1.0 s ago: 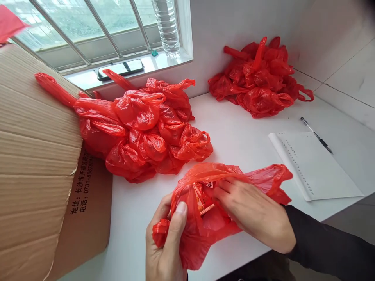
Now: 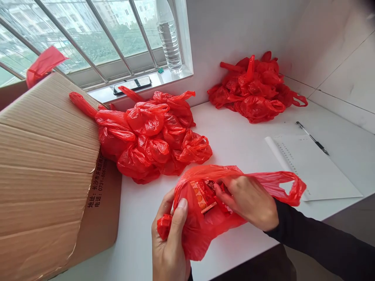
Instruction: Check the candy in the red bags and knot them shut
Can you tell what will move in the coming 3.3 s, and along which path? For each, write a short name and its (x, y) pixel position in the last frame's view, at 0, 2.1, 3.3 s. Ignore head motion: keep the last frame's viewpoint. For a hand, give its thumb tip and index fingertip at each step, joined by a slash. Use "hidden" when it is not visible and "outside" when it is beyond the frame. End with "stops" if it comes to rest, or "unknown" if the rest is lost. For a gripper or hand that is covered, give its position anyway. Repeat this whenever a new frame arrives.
red plastic bag of candy: (211, 205) (214, 209) (220, 213)
left hand: (184, 198)/(180, 185) (188, 207)/(182, 189) (188, 208)/(183, 188)
right hand: (221, 183)/(226, 192) (225, 197)/(214, 191) (240, 203)/(226, 199)

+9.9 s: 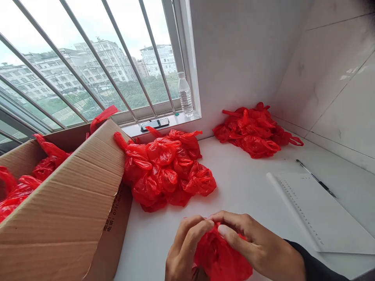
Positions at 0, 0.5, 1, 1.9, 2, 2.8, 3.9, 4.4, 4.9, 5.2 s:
red plastic bag of candy: (221, 254) (215, 244) (217, 244) (214, 259) (213, 258) (220, 250) (221, 247) (218, 254) (218, 259) (217, 258)
left hand: (212, 240)/(217, 232) (187, 233)/(194, 220) (197, 243)/(188, 245) (185, 234)/(193, 236) (186, 234)/(194, 234) (190, 233)/(192, 219) (188, 232)/(190, 219) (185, 231)/(184, 220) unknown
right hand: (218, 225)/(207, 227) (232, 223)/(224, 212) (233, 275)/(214, 276) (233, 247)/(230, 260) (242, 244)/(236, 256) (252, 240)/(238, 240) (235, 225)/(231, 227) (236, 263)/(226, 250) (215, 238)/(212, 240) (224, 237)/(218, 242)

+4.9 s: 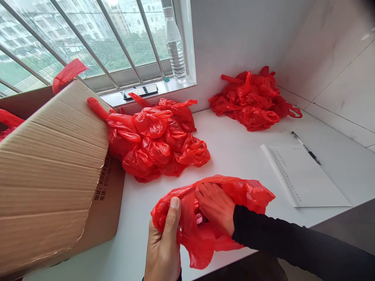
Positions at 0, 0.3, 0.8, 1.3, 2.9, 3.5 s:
red plastic bag of candy: (206, 217) (205, 218) (204, 217) (216, 215) (229, 250) (206, 215)
right hand: (204, 202)/(201, 203) (212, 201)/(207, 205) (229, 205)/(207, 199) (279, 183)/(269, 181) (209, 238)/(188, 213) (207, 214)/(194, 196)

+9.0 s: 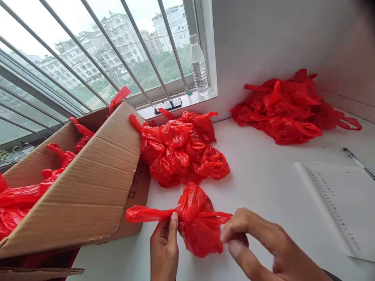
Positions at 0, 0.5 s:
red plastic bag of candy: (196, 221) (205, 221)
left hand: (179, 214)/(182, 213) (195, 232)/(194, 210)

